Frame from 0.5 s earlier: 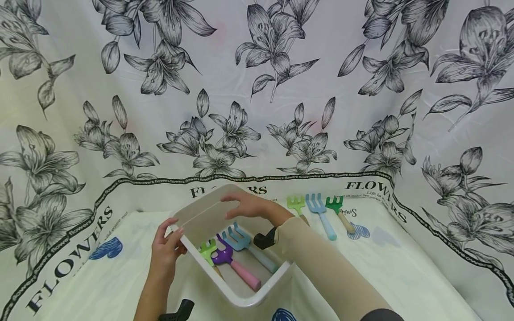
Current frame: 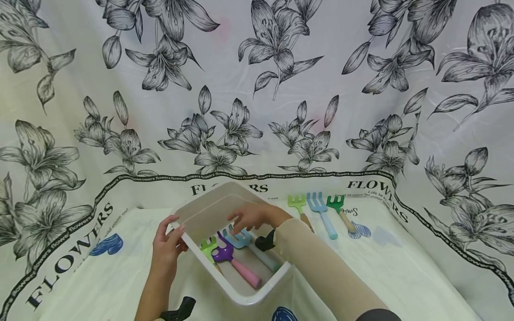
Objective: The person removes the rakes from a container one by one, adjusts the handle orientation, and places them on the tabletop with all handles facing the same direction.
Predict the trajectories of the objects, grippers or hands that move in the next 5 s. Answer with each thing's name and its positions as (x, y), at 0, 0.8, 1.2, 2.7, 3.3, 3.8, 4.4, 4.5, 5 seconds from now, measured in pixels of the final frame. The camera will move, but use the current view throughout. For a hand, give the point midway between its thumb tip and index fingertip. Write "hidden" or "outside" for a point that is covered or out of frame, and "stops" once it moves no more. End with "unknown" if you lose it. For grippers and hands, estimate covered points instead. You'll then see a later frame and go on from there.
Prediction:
light blue toy rake: (251, 247) (251, 247) (249, 246) (238, 228) (236, 225) (235, 207) (257, 202) (261, 201) (290, 188)
right hand: (223, 228) (232, 246) (234, 254) (232, 231) (231, 227) (233, 211) (256, 209) (260, 208) (288, 196)

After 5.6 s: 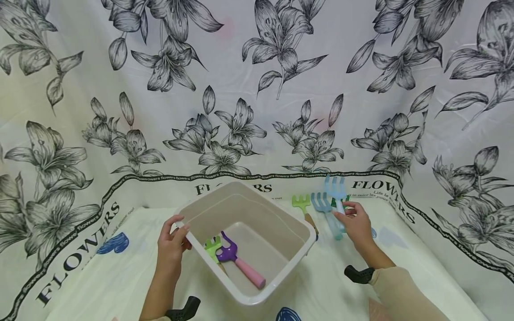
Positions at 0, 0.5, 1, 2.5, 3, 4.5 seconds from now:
light blue toy rake: (339, 203) (367, 222) (372, 225) (370, 216) stops
right hand: (335, 208) (362, 228) (367, 230) (381, 235) (383, 230) (295, 182)

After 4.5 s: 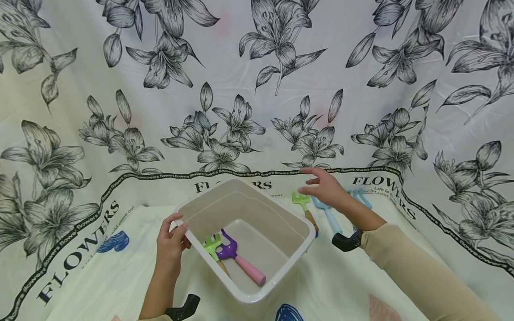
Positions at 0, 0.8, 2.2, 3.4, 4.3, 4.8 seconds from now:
purple rake with pink handle: (240, 261) (240, 261) (240, 262) (236, 238) (234, 213) (235, 202)
right hand: (294, 179) (236, 195) (225, 262) (220, 241) (227, 197) (237, 187)

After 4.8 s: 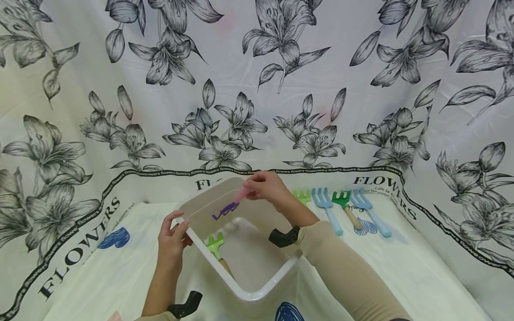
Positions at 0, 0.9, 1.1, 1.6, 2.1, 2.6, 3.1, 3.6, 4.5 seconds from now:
purple rake with pink handle: (237, 200) (269, 180) (284, 178) (327, 188) (348, 197) (371, 201) (390, 208) (397, 212) (397, 217)
right hand: (239, 185) (291, 180) (308, 179) (344, 194) (363, 200) (387, 204) (400, 211) (411, 223) (413, 238)

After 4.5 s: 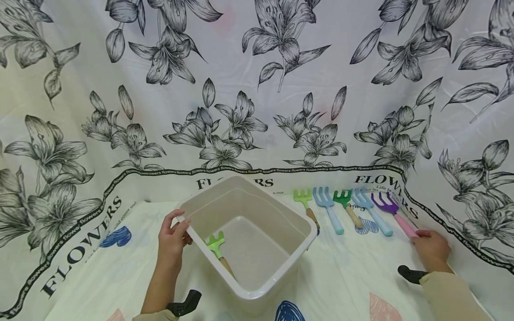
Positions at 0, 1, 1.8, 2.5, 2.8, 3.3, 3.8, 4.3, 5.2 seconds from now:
right hand: (415, 237) (413, 237) (399, 213) (353, 180) (329, 173) (293, 173) (257, 179) (222, 192) (208, 244)

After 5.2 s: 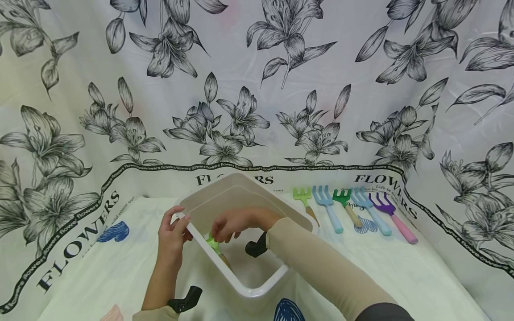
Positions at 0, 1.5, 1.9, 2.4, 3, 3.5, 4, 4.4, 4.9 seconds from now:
light green rake with wooden handle: (220, 253) (229, 249) (227, 241) (229, 222) (227, 213) (226, 198) (236, 178) (262, 169) (301, 178)
right hand: (209, 242) (222, 262) (219, 251) (219, 220) (222, 201) (225, 186) (246, 176) (275, 171) (312, 176)

